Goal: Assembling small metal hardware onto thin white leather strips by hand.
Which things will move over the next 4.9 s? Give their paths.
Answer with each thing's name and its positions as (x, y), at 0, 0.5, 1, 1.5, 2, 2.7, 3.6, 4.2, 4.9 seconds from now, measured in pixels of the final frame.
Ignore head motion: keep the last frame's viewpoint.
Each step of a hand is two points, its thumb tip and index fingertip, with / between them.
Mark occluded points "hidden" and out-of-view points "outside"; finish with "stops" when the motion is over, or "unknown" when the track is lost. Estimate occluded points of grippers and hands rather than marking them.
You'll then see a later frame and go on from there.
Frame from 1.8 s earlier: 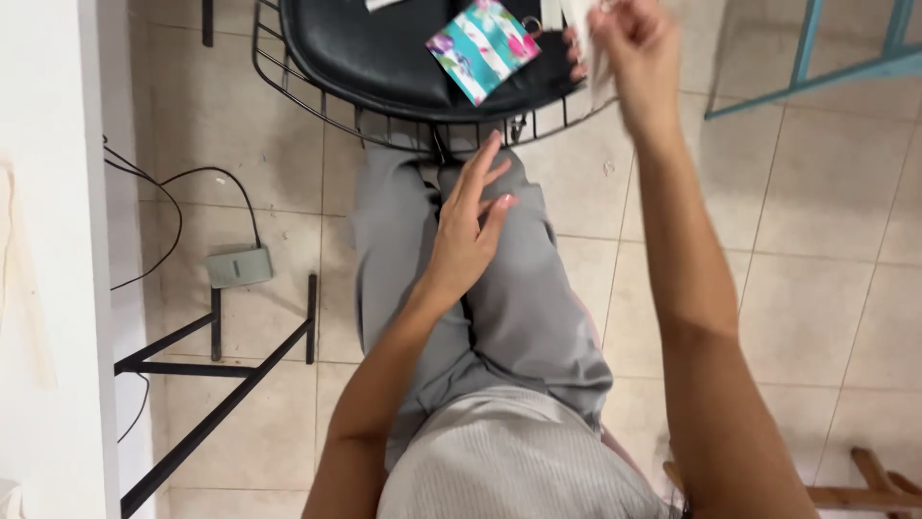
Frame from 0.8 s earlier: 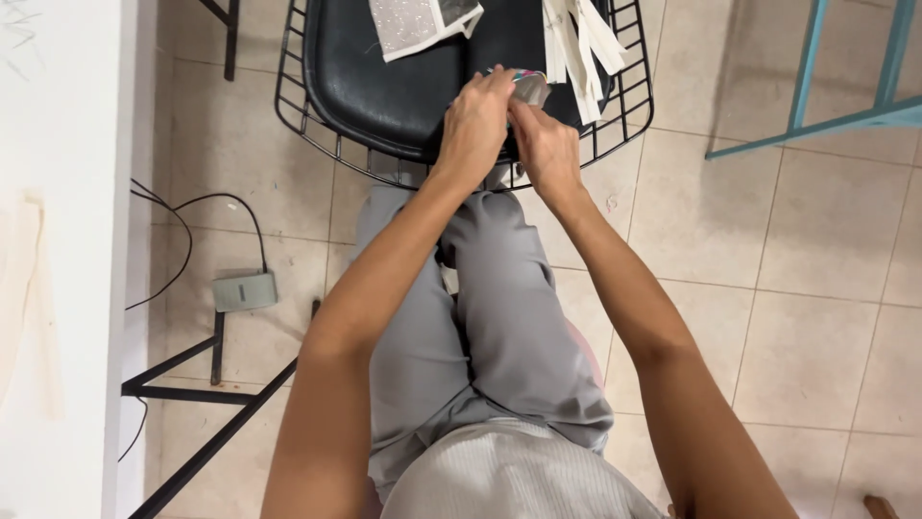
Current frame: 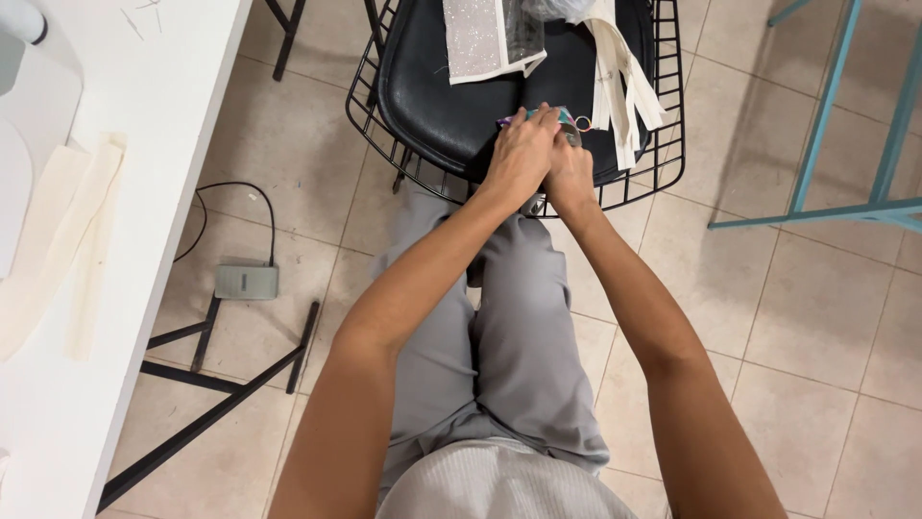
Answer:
teal floral coin pouch: (550, 124) (535, 141) (520, 132) (520, 132) (520, 132) hidden hidden hidden hidden
white zipper strip: (50, 245) (50, 245) (75, 263) (12, 340) (460, 341) (483, 313) (405, 241) (486, 299) (515, 318)
left hand: (556, 129)/(555, 110) (546, 162)/(548, 134) (138, 173)/(98, 154) outside (426, 360)/(421, 348) (473, 345)/(468, 340) (347, 236)/(361, 231) (499, 336)/(493, 323) (514, 346)/(510, 339)
right hand: (541, 153)/(546, 133) (576, 157)/(580, 151) (605, 254)/(610, 241) (636, 263)/(635, 254) (487, 317)/(490, 307) (483, 330)/(488, 325) (457, 313)/(453, 309) (508, 314)/(523, 308) (518, 344)/(531, 343)

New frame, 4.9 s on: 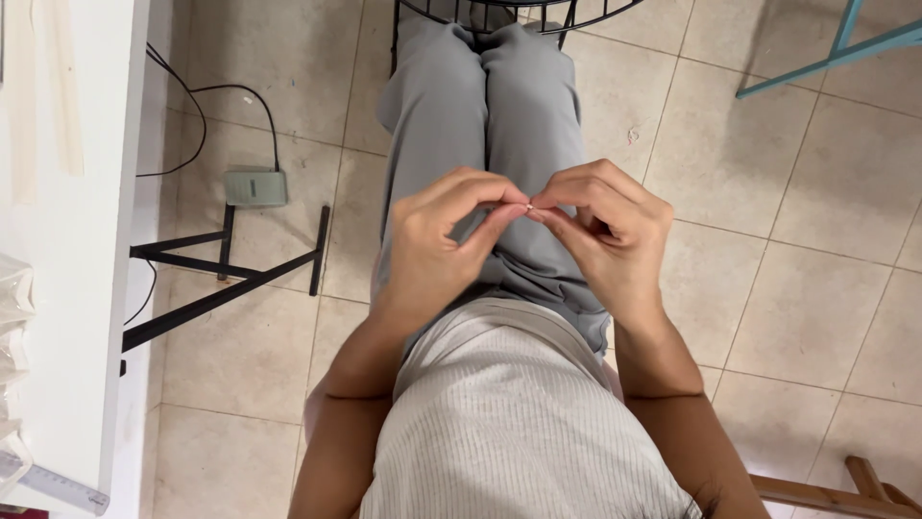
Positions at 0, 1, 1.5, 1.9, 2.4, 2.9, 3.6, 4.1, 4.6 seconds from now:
white zipper strip: (527, 208) (556, 211) (516, 214) (519, 207) (524, 218) (527, 219) (527, 209) (522, 207) (541, 221)
small metal zipper slider: hidden (555, 186) (539, 177) (540, 183) (555, 194) (556, 196) (544, 216) (535, 204) (540, 217)
left hand: (521, 205)/(515, 194) (549, 213)/(550, 201) (527, 188)/(526, 182) (518, 180)/(519, 175) (527, 217)/(529, 207) (530, 218)/(531, 210) (535, 221)/(534, 216) (523, 213)/(523, 203) (535, 224)/(525, 208)
right hand: (526, 209)/(540, 203) (638, 141)/(557, 109) (568, 165)/(526, 153) (553, 183)/(550, 177) (569, 189)/(571, 185) (561, 198)/(570, 192) (557, 215)/(570, 213) (527, 236)/(540, 218) (552, 215)/(559, 208)

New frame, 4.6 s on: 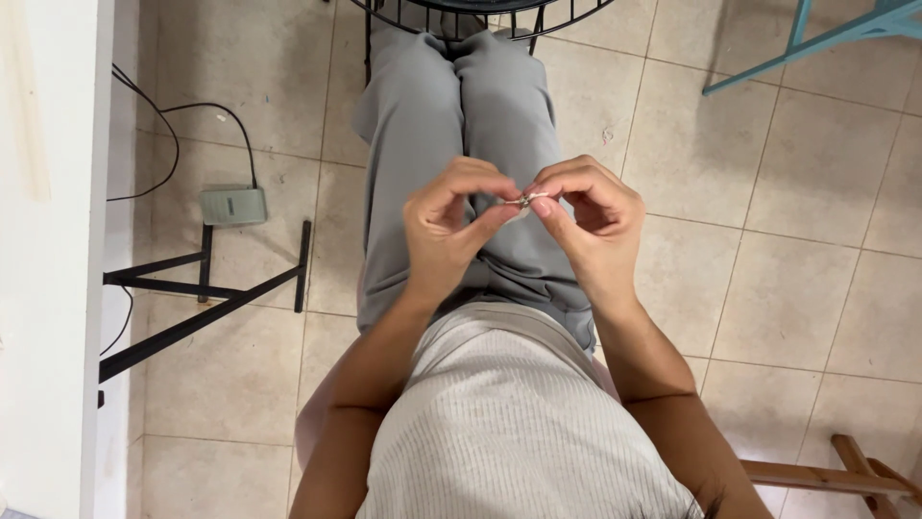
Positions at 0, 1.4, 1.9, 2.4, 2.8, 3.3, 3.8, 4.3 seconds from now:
white zipper strip: (524, 206) (531, 207) (527, 189) (524, 195) (529, 195) (532, 192) (519, 193) (528, 188)
left hand: (519, 209)/(508, 194) (519, 201)/(520, 194) (511, 193)/(501, 192) (523, 200)/(508, 215) (527, 207)/(507, 233) (533, 197)/(522, 201) (507, 193)/(507, 182) (510, 193)/(513, 188)
right hand: (535, 200)/(542, 192) (536, 207)/(540, 205) (513, 206)/(532, 195) (540, 205)/(529, 226) (536, 199)/(537, 232) (535, 201)/(535, 231) (534, 195)/(541, 186) (517, 195)/(539, 195)

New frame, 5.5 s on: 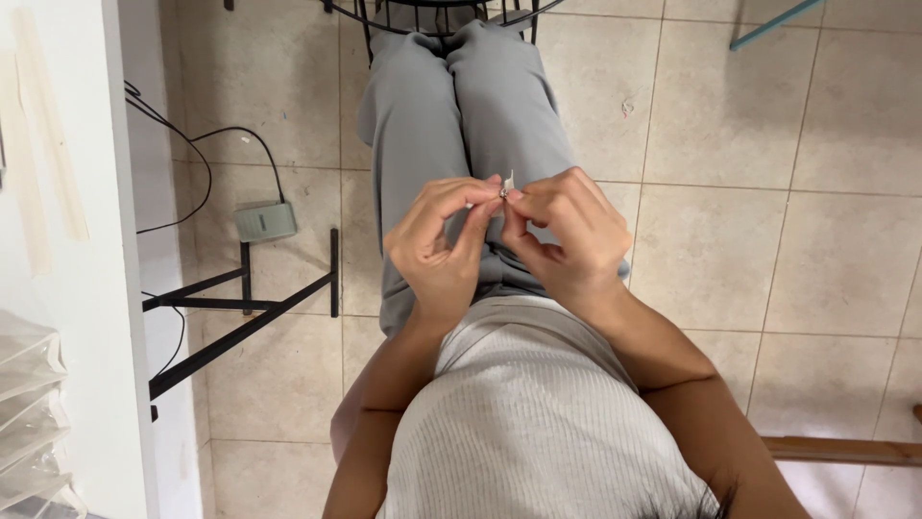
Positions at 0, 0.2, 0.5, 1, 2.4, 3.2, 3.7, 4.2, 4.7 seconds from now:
white zipper strip: (509, 186) (499, 196) (498, 198) (464, 166) (496, 176) (518, 172) (518, 178) (514, 167) (508, 170)
left hand: (492, 194)/(487, 190) (482, 198)/(480, 190) (479, 201)/(477, 193) (492, 191)/(482, 189) (496, 192)/(495, 188) (506, 200)/(505, 180) (492, 192)/(501, 177) stops
right hand: (508, 198)/(518, 195) (518, 213)/(528, 180) (503, 208)/(511, 195) (502, 214)/(510, 190) (513, 202)/(519, 210) (521, 191)/(517, 201) stops

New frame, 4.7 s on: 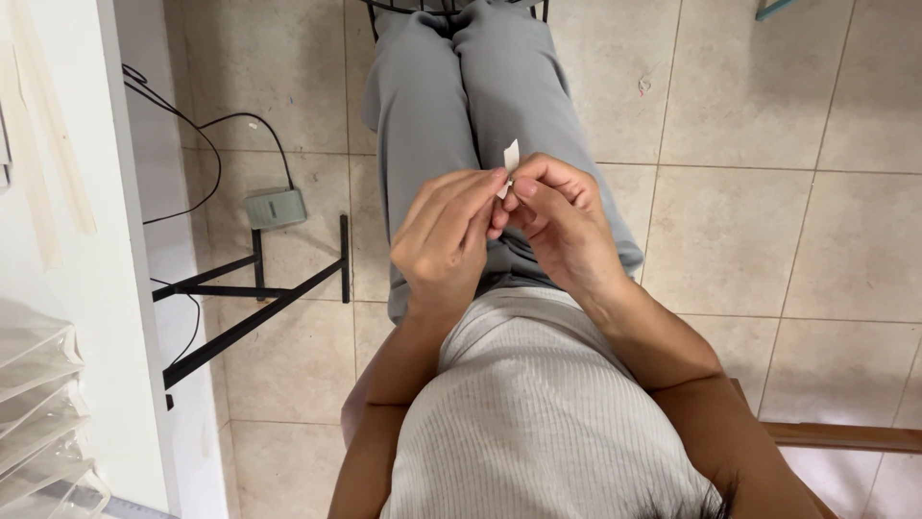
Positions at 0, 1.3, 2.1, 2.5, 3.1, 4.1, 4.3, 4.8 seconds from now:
white zipper strip: (510, 163) (509, 173) (509, 195) (515, 197) (515, 213) (514, 211) (514, 198) (508, 195)
small metal zipper slider: (510, 183) (514, 194) (493, 205) (508, 199) (502, 219) stops
left hand: (494, 180)/(496, 167) (495, 181)/(497, 174) (490, 198)/(491, 190) (503, 208)/(486, 185) (495, 209)/(493, 201) (498, 210)/(497, 205) (492, 210)/(487, 202) (494, 204)/(489, 202)
right hand: (528, 178)/(513, 198) (532, 190)/(520, 210) (532, 208)/(534, 197) (520, 204)/(527, 196) (521, 216)/(523, 211) (516, 214)/(529, 211) (514, 220)/(524, 211) (511, 210)/(524, 203)

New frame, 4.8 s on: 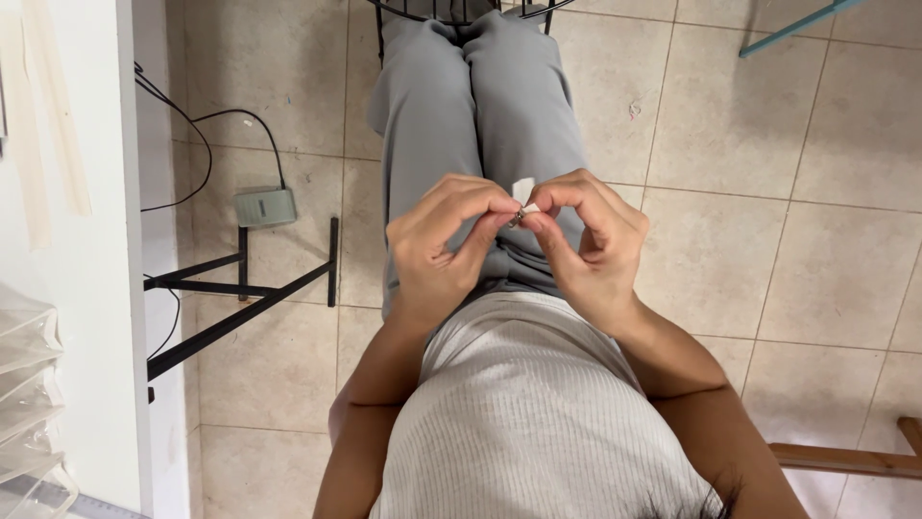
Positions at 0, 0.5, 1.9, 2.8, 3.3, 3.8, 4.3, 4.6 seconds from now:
white zipper strip: (523, 195) (526, 198) (504, 253) (517, 338) (551, 395) (568, 419) (580, 393) (554, 343)
small metal zipper slider: (517, 218) (518, 208) (555, 323) hidden hidden hidden hidden (559, 411)
left hand: (509, 202)/(507, 199) (508, 196)/(505, 193) (534, 349)/(525, 345) unknown
right hand: (523, 211)/(537, 204) (523, 203)/(535, 199) (549, 308)/(558, 283) (527, 422)/(552, 431) (543, 423)/(578, 445) (555, 427)/(606, 450) (581, 446)/(619, 468) (572, 391)/(581, 396)

